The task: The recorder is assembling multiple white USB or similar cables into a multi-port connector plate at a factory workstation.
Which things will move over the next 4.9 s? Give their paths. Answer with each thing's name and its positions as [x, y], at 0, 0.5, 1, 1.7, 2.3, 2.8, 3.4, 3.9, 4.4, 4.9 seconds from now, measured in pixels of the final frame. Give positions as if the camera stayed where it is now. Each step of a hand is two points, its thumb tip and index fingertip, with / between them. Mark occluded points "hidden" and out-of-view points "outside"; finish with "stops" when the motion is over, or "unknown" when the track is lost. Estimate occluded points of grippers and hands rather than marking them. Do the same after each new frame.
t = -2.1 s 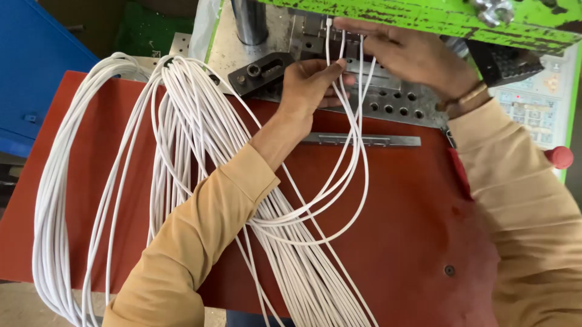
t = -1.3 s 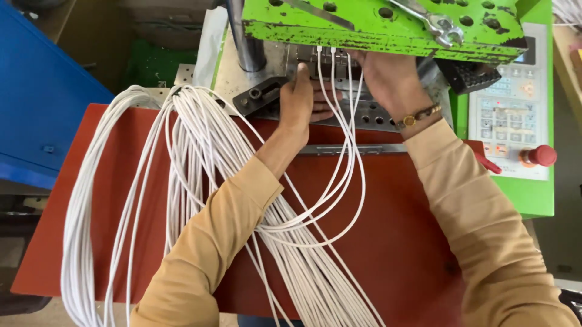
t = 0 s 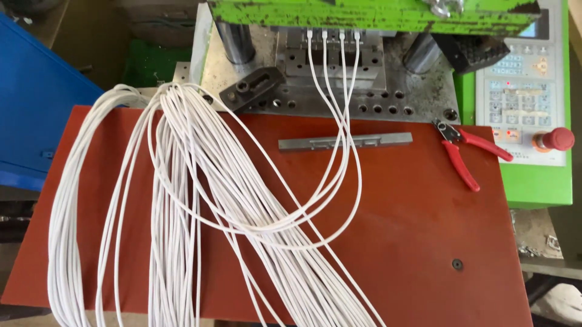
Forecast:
bunch of four white cables: hidden hidden hidden [284, 296] [293, 297] [361, 310] [323, 315] outside [356, 294] [387, 246]

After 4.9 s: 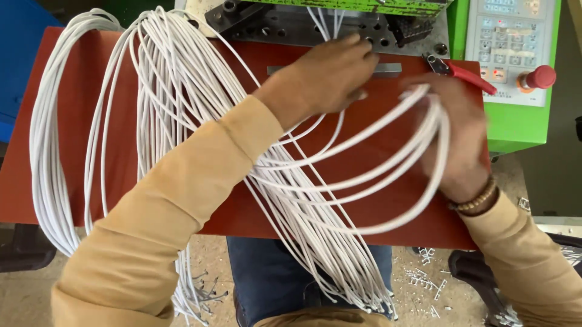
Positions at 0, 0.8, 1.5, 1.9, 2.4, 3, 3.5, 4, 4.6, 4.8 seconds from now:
slotted metal connector bar: [335, 70] [362, 105] [361, 107] [366, 105] [364, 107] [372, 105] [370, 102] [380, 102] [378, 103] [374, 103]
bunch of four white cables: [373, 173] [377, 198] [354, 210] [366, 206] [367, 206] stops
left hand: [382, 86]/[372, 69] [343, 134]/[344, 102] [338, 121]/[340, 107] [338, 124]/[339, 108] [341, 127]/[341, 108] [339, 126]/[340, 109] [340, 123]/[342, 110] [337, 119]/[339, 105] [336, 123]/[337, 107] [335, 124]/[336, 107]
right hand: [417, 93]/[417, 85] [390, 120]/[392, 107] [368, 119]/[358, 106] [381, 110]/[377, 91] [375, 112]/[371, 99] [405, 98]/[400, 88] [398, 109]/[391, 96] [408, 104]/[417, 93] [418, 110]/[417, 96] [424, 115]/[411, 101]

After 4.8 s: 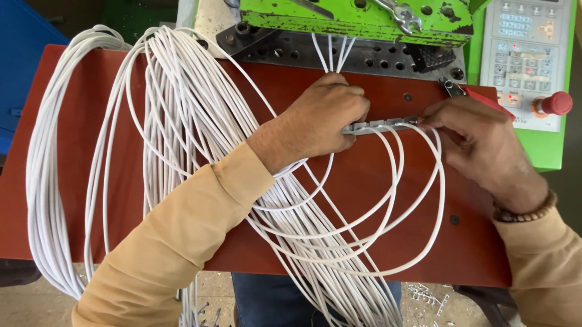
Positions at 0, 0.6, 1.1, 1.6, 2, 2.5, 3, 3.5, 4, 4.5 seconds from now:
bunch of four white cables: [384, 229] [386, 230] [368, 241] [370, 244] [372, 243] [372, 243] [373, 243] [374, 242] stops
left hand: [347, 144]/[349, 127] [349, 140]/[351, 123] [350, 142]/[354, 128] [355, 140]/[356, 124] [357, 139]/[357, 124] [358, 139]/[357, 125] [359, 141]/[356, 126] [360, 141]/[359, 127] stops
right hand: [441, 137]/[427, 123] [437, 129]/[417, 101] [427, 132]/[421, 122] [419, 136]/[420, 123] [419, 134]/[421, 121] [418, 135]/[422, 119] [418, 135]/[420, 117] [420, 134]/[422, 118] stops

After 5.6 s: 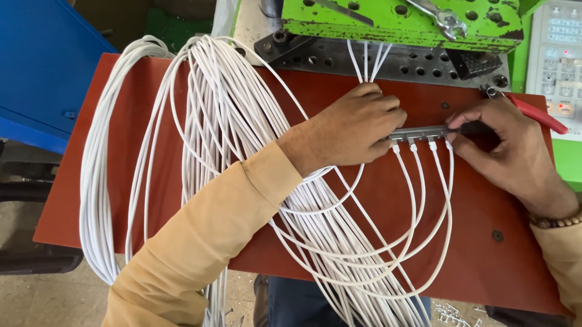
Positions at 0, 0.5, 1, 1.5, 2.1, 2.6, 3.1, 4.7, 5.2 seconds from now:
slotted metal connector bar: [418, 133] [418, 132] [418, 131] [420, 133] [422, 137] [426, 142] [420, 141] [437, 143] [437, 143]
bunch of four white cables: [327, 173] [327, 173] [327, 173] [327, 173] [327, 173] [327, 173] [330, 180] [354, 219] [298, 255]
left hand: [389, 144]/[393, 127] [391, 145]/[393, 126] [392, 144]/[395, 126] [391, 145]/[395, 125] [392, 149]/[396, 130] [390, 152]/[395, 135] [388, 152]/[394, 132] [392, 154]/[400, 179] unknown
right hand: [454, 141]/[456, 124] [455, 140]/[456, 122] [455, 140]/[456, 121] [455, 141]/[456, 124] [450, 145]/[459, 127] [410, 61]/[428, 13] outside outside [429, 106]/[435, 88]

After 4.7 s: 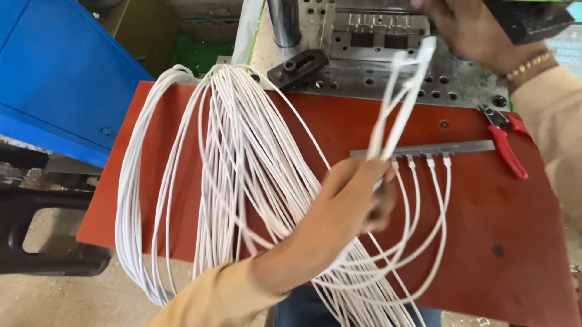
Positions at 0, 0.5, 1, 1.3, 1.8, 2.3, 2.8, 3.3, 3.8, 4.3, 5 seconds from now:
slotted metal connector bar: [422, 150] [422, 150] [409, 168] [425, 130] [389, 40] [376, 37] hidden hidden hidden hidden hidden
bunch of four white cables: [341, 223] [290, 255] [241, 286] [242, 283] hidden hidden hidden hidden hidden hidden hidden
bunch of four white cables: [405, 254] [405, 254] [399, 269] [410, 265] [371, 192] [360, 175] [357, 171] [353, 176] stops
right hand: [427, 14]/[424, 11] [421, 119]/[426, 102] [462, 166]/[441, 142] [479, 137]/[465, 116] [428, 58]/[420, 45] [416, 37]/[417, 30] [416, 62]/[399, 44] [389, 61]/[367, 52] [371, 65]/[350, 47] [381, 60]/[368, 42] [395, 65]/[387, 44]

